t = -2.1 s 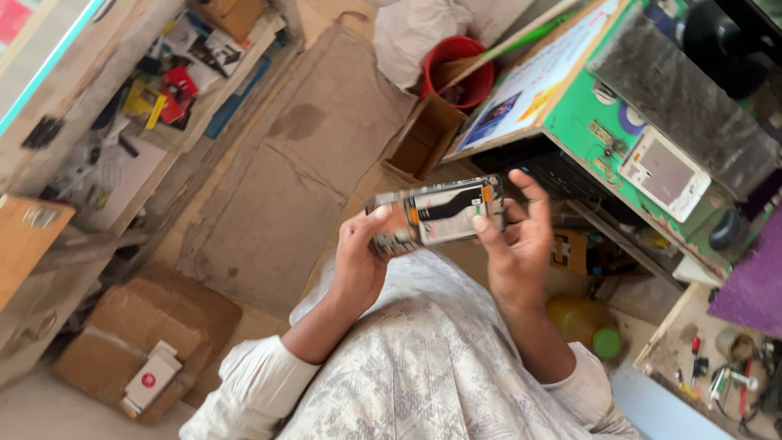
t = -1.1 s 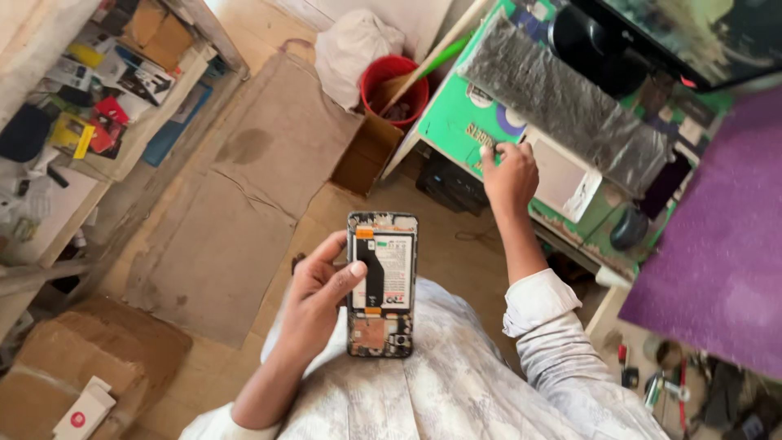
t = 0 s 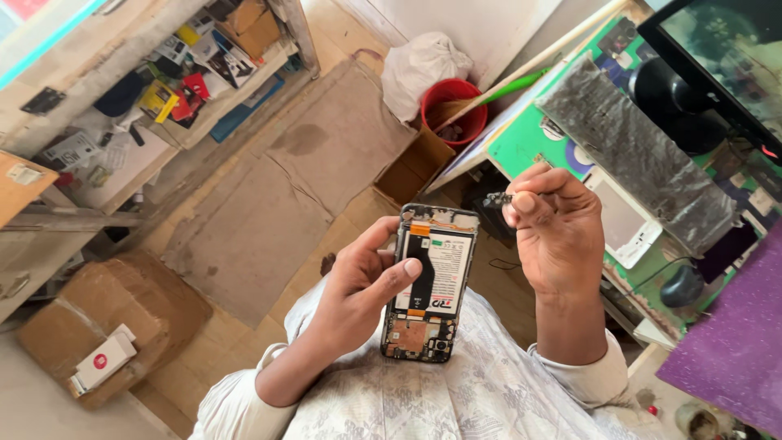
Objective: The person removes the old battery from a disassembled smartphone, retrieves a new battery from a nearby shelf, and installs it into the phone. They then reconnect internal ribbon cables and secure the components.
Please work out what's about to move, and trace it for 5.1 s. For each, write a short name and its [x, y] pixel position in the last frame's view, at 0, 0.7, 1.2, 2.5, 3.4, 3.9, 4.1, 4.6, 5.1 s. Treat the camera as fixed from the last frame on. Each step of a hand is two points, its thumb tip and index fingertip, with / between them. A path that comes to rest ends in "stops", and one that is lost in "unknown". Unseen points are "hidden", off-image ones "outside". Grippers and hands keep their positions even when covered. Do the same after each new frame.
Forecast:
opened smartphone with exposed battery: [428, 284] [377, 295] [384, 298] [402, 306] [403, 312] [403, 311] [403, 310] [401, 307] [408, 317]
small black circuit board: [500, 199] [395, 237] [400, 232] [404, 249] [414, 263] [407, 261] [401, 262] [400, 257] [402, 270]
left hand: [415, 261]/[427, 229] [366, 283]/[392, 254] [374, 286]/[398, 263] [401, 253]/[372, 282] [394, 268]/[390, 291] [408, 282]/[404, 289] [404, 282]/[402, 290] [381, 277]/[404, 277] [411, 289]/[397, 303]
right hand: [526, 198]/[528, 193] [416, 238]/[432, 228] [422, 242]/[433, 225] [427, 253]/[434, 236] [437, 254]/[446, 239] [434, 255]/[441, 245] [433, 258]/[430, 254] [425, 260]/[430, 252] [429, 273]/[437, 264]

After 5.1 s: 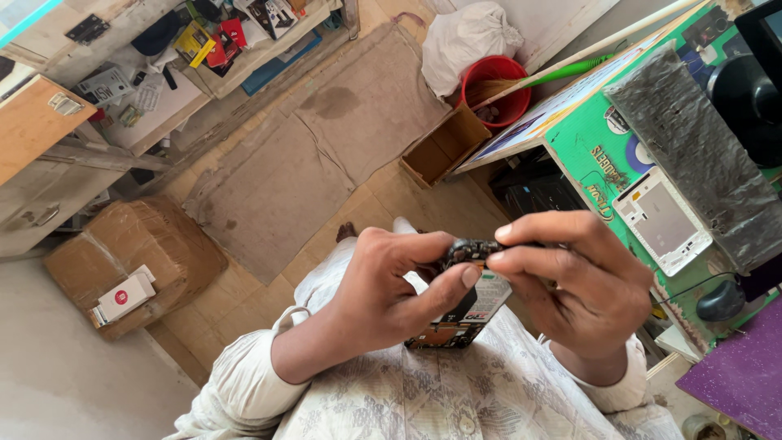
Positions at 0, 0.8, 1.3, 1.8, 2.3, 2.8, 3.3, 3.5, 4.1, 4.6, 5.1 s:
opened smartphone with exposed battery: [464, 299] [470, 316] [484, 322] [487, 339] [501, 355] [504, 362] [503, 355] [505, 351] [509, 346] [509, 346] [499, 352]
small black circuit board: [474, 251] [480, 300] [478, 316] hidden hidden hidden hidden hidden hidden hidden hidden
left hand: [472, 271]/[451, 284] [463, 312]/[470, 303] [462, 331]/[475, 308] [463, 349]/[477, 325] [452, 364]/[483, 329] [454, 368]/[484, 333] [451, 361]/[483, 323] [450, 360]/[485, 321] [458, 356]/[490, 317] [461, 358]/[488, 319] [449, 362]/[479, 329]
right hand: [491, 257]/[504, 248] [490, 306]/[522, 294] [486, 324]/[492, 284] [486, 343]/[488, 308] [493, 361]/[488, 327] [485, 364]/[486, 336] [483, 358]/[486, 330] [485, 357]/[489, 326] [490, 349]/[491, 324] [483, 342]/[491, 325] [478, 345]/[485, 332]

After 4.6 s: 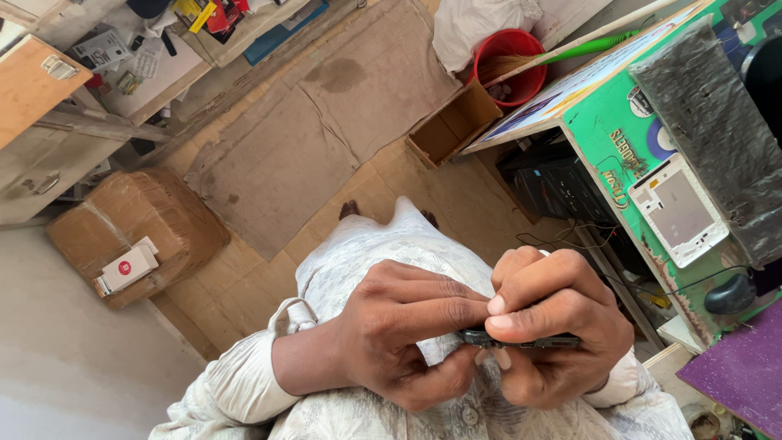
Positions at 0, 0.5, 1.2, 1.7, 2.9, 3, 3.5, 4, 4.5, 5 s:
opened smartphone with exposed battery: [518, 341] [507, 347] [478, 299] [467, 274] [473, 297] [473, 300] [469, 310] [467, 314] [469, 319] [474, 317]
small black circuit board: hidden hidden hidden [475, 229] [481, 260] [482, 263] [477, 272] [475, 275] [479, 282] [484, 281]
left hand: [466, 350]/[497, 311] [453, 354]/[487, 321] [452, 301]/[469, 288] [457, 238]/[451, 251] [474, 274]/[461, 285] [476, 278]/[462, 289] [468, 292]/[459, 304] [467, 294]/[449, 309] [471, 298]/[459, 308] [473, 298]/[458, 302]
right hand: [490, 334]/[500, 318] [484, 337]/[494, 325] [479, 299]/[481, 265] [492, 240]/[494, 218] [498, 265]/[501, 247] [499, 268]/[502, 250] [493, 276]/[499, 259] [493, 278]/[499, 262] [498, 289]/[503, 268] [499, 286]/[504, 271]

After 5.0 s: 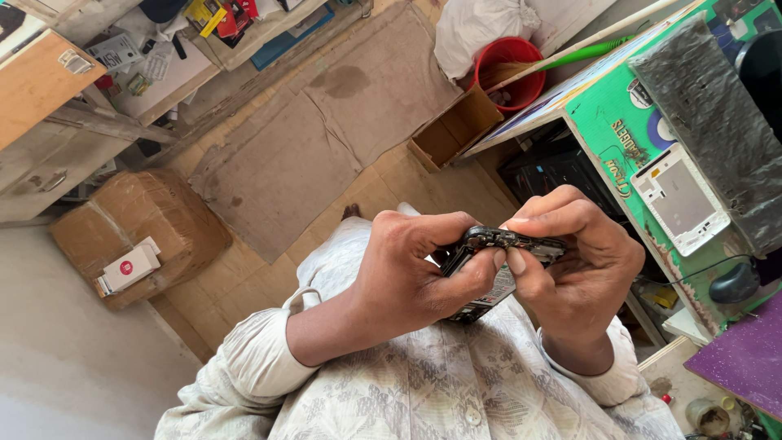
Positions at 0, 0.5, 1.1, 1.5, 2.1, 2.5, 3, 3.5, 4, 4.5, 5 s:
opened smartphone with exposed battery: [491, 276] [499, 270] [502, 265] [503, 264] [503, 268] [502, 271] [488, 267] [483, 260] [487, 251] [489, 248] [499, 241]
small black circuit board: [501, 241] [506, 240] [509, 236] [508, 236] [507, 241] [507, 244] [501, 229] [498, 219] [503, 209] [505, 205] [516, 204]
left hand: [492, 255]/[476, 261] [500, 254]/[487, 259] [503, 249]/[489, 251] [503, 249]/[491, 251] [502, 255]/[485, 257] [500, 259]/[485, 262] [484, 237]/[467, 258] [481, 225]/[461, 250] [474, 210]/[485, 225] [474, 214]/[475, 232] [485, 212]/[486, 223]
right hand: [514, 247]/[520, 232] [525, 247]/[530, 226] [524, 240]/[532, 217] [521, 242]/[532, 217] [516, 246]/[530, 227] [519, 249]/[529, 231] [513, 235]/[521, 215] [510, 227]/[521, 198] [520, 214]/[533, 194] stops

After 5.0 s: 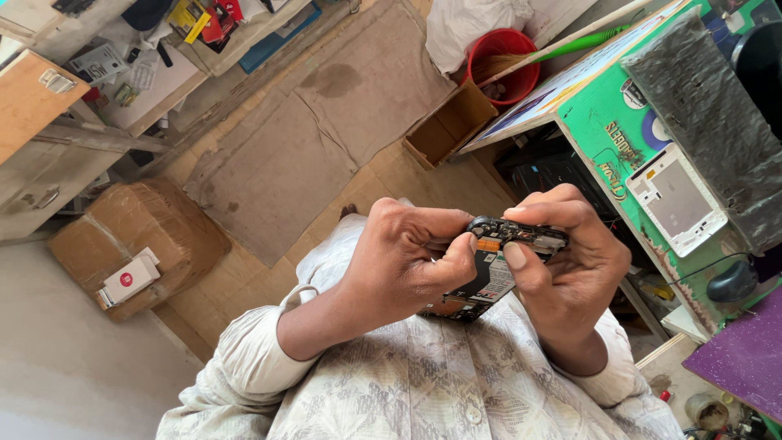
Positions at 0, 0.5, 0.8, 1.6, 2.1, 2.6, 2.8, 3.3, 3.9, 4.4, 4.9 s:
opened smartphone with exposed battery: [486, 270] [495, 263] [497, 259] [491, 256] [485, 253] [486, 258] [500, 269] [540, 287] [514, 263] [425, 242] [411, 254]
small black circuit board: [502, 231] [509, 227] [509, 226] [504, 219] [496, 210] [495, 202] [508, 213] [552, 231] [531, 206] [416, 177] [393, 186]
left hand: [470, 242]/[472, 251] [477, 239]/[487, 247] [477, 238]/[478, 249] [477, 233]/[466, 249] [481, 219]/[468, 235] [487, 208]/[475, 226] [507, 222]/[488, 242] [550, 236]/[526, 255] [517, 202]/[504, 225] [402, 177]/[417, 191] [376, 192]/[397, 204]
right hand: [513, 243]/[519, 221] [516, 235]/[520, 216] [516, 230]/[522, 217] [511, 225]/[517, 208] [533, 223]/[517, 203] [514, 207]/[508, 195] [523, 211]/[520, 210] [572, 232]/[560, 232] [521, 368]/[544, 354] [466, 373]/[465, 367] [471, 301]/[453, 307]

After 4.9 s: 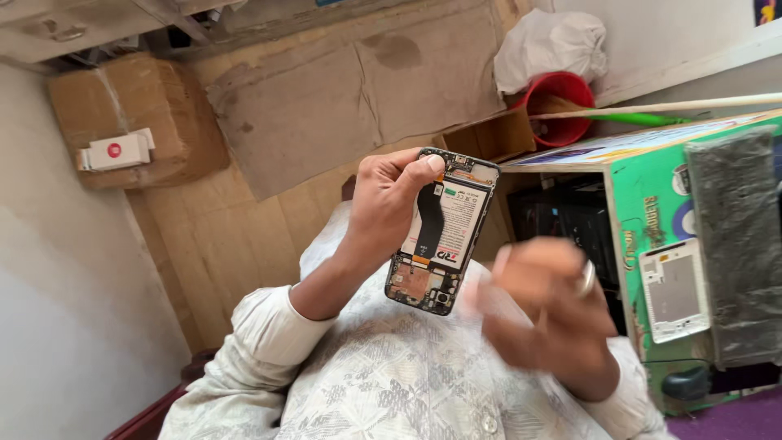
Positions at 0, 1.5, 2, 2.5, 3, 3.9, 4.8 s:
opened smartphone with exposed battery: [441, 232] [416, 218] [431, 253] [429, 273] [426, 276] [424, 276] [423, 239]
small black circuit board: [453, 161] [459, 150] hidden hidden hidden hidden [475, 178]
left hand: [435, 160]/[448, 180] [445, 148]/[449, 171] [469, 207]/[448, 221] [465, 240]/[442, 245] [457, 239]/[434, 252] [450, 230]/[425, 245] [415, 167]/[454, 164]
right hand: [491, 296]/[480, 293] [460, 174]/[499, 163] [499, 195]/[501, 190] [476, 220]/[481, 205] [482, 229]/[478, 215] [476, 238]/[475, 213] [487, 179]/[480, 174]

